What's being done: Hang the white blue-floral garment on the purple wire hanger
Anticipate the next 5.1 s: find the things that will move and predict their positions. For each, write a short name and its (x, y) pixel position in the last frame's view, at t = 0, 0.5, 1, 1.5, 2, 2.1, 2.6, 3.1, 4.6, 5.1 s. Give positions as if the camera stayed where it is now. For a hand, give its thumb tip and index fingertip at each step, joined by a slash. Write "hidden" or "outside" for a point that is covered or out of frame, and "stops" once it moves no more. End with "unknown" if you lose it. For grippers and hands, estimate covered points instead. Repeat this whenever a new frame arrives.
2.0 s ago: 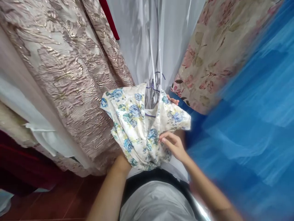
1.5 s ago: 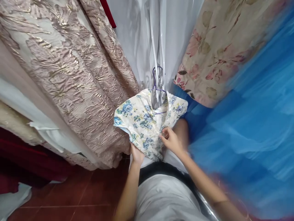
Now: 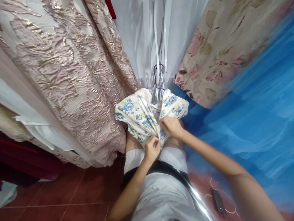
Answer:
white blue-floral garment: (150, 117) (154, 118) (154, 121) (156, 117) (152, 145) (168, 148) (164, 125) (157, 118) (138, 126) (144, 126)
left hand: (161, 141)/(159, 145) (152, 127)/(153, 121) (155, 91)/(154, 97) (113, 98)/(115, 102) (161, 123)/(160, 124) (166, 139)/(166, 134) (139, 122)/(137, 127) (122, 92)/(126, 90) unknown
right hand: (160, 123)/(160, 124) (160, 98)/(158, 99) (158, 102)/(155, 101) (158, 132)/(155, 133) (153, 135)/(158, 140) (165, 135)/(166, 140) (178, 96)/(179, 97) (172, 99)/(172, 100) (177, 139)/(169, 139) (176, 141)/(171, 143)

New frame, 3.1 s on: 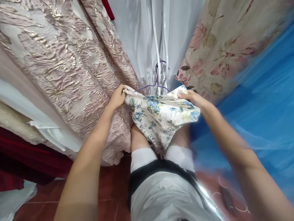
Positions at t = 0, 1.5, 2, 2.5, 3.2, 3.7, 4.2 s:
white blue-floral garment: (161, 117) (141, 126) (148, 126) (157, 118) (161, 115) (161, 116) (165, 115)
purple wire hanger: (156, 88) hidden hidden (161, 97) stops
right hand: (175, 97)/(175, 98) (182, 138)/(173, 138) (181, 140)/(176, 141) (160, 137)/(160, 137) (164, 133)/(166, 139) (162, 94)/(165, 96) (164, 92)/(164, 95)

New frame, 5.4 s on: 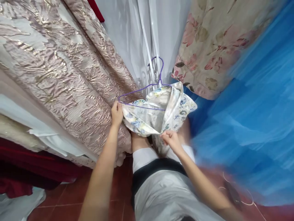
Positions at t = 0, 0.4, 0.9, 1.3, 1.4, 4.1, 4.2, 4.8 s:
white blue-floral garment: (162, 115) (174, 117) (178, 129) (182, 136) (181, 138) (150, 123) (150, 120) (153, 115)
left hand: (119, 102)/(122, 107) (163, 124)/(166, 124) (182, 134)/(181, 138) (169, 140)/(173, 139) (168, 138)/(172, 137) unknown
right hand: (160, 135)/(163, 140) (162, 141)/(160, 132) (181, 145)/(186, 149) (196, 149)/(189, 146) (195, 146)/(188, 144) (163, 134)/(164, 130) (159, 133)/(161, 131) (160, 134)/(161, 136)

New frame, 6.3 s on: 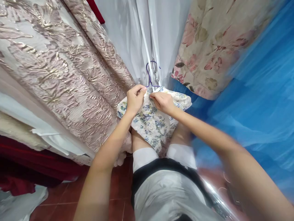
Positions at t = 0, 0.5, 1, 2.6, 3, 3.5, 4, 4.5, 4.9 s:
white blue-floral garment: (155, 120) (154, 118) (156, 142) (159, 118) (159, 122) (156, 122) (154, 122) (152, 122) (157, 118)
purple wire hanger: (151, 83) (151, 83) (151, 83) (151, 83) (151, 83) hidden hidden hidden (157, 91)
left hand: (146, 87)/(146, 92) (119, 105)/(120, 108) (160, 122)/(160, 125) (130, 87)/(128, 79) (131, 92)/(133, 94) unknown
right hand: (151, 99)/(149, 99) (155, 134)/(156, 135) (152, 138)/(156, 138) (168, 97)/(171, 99) (179, 100)/(182, 108) (152, 182)/(131, 152) (163, 162)/(154, 163) (162, 139)/(161, 139) (160, 136)/(163, 140)

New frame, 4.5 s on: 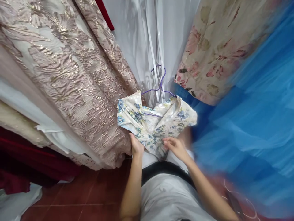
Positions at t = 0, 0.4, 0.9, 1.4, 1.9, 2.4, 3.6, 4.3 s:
white blue-floral garment: (154, 124) (158, 121) (162, 116) (160, 118) (162, 121) (170, 116) (180, 117) (178, 138)
right hand: (163, 141)/(161, 141) (161, 139)/(163, 143) (163, 133)/(167, 143) (161, 94)/(161, 103) (161, 102)/(164, 110) (159, 133)/(163, 138) (170, 130)/(170, 123) (194, 120)/(193, 121)

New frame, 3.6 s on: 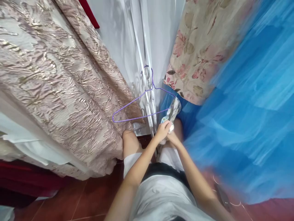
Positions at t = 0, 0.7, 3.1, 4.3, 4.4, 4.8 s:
white blue-floral garment: (171, 118) (169, 139) hidden (139, 125) (137, 125) (147, 118)
purple wire hanger: (150, 102) (150, 102) hidden (137, 99) stops
left hand: (171, 124)/(172, 128) (145, 139)/(143, 139) unknown
right hand: (162, 131)/(162, 124) (183, 120)/(182, 122) (155, 143)/(153, 137) (149, 134)/(150, 133) (149, 136)/(150, 136) (151, 143)/(153, 144)

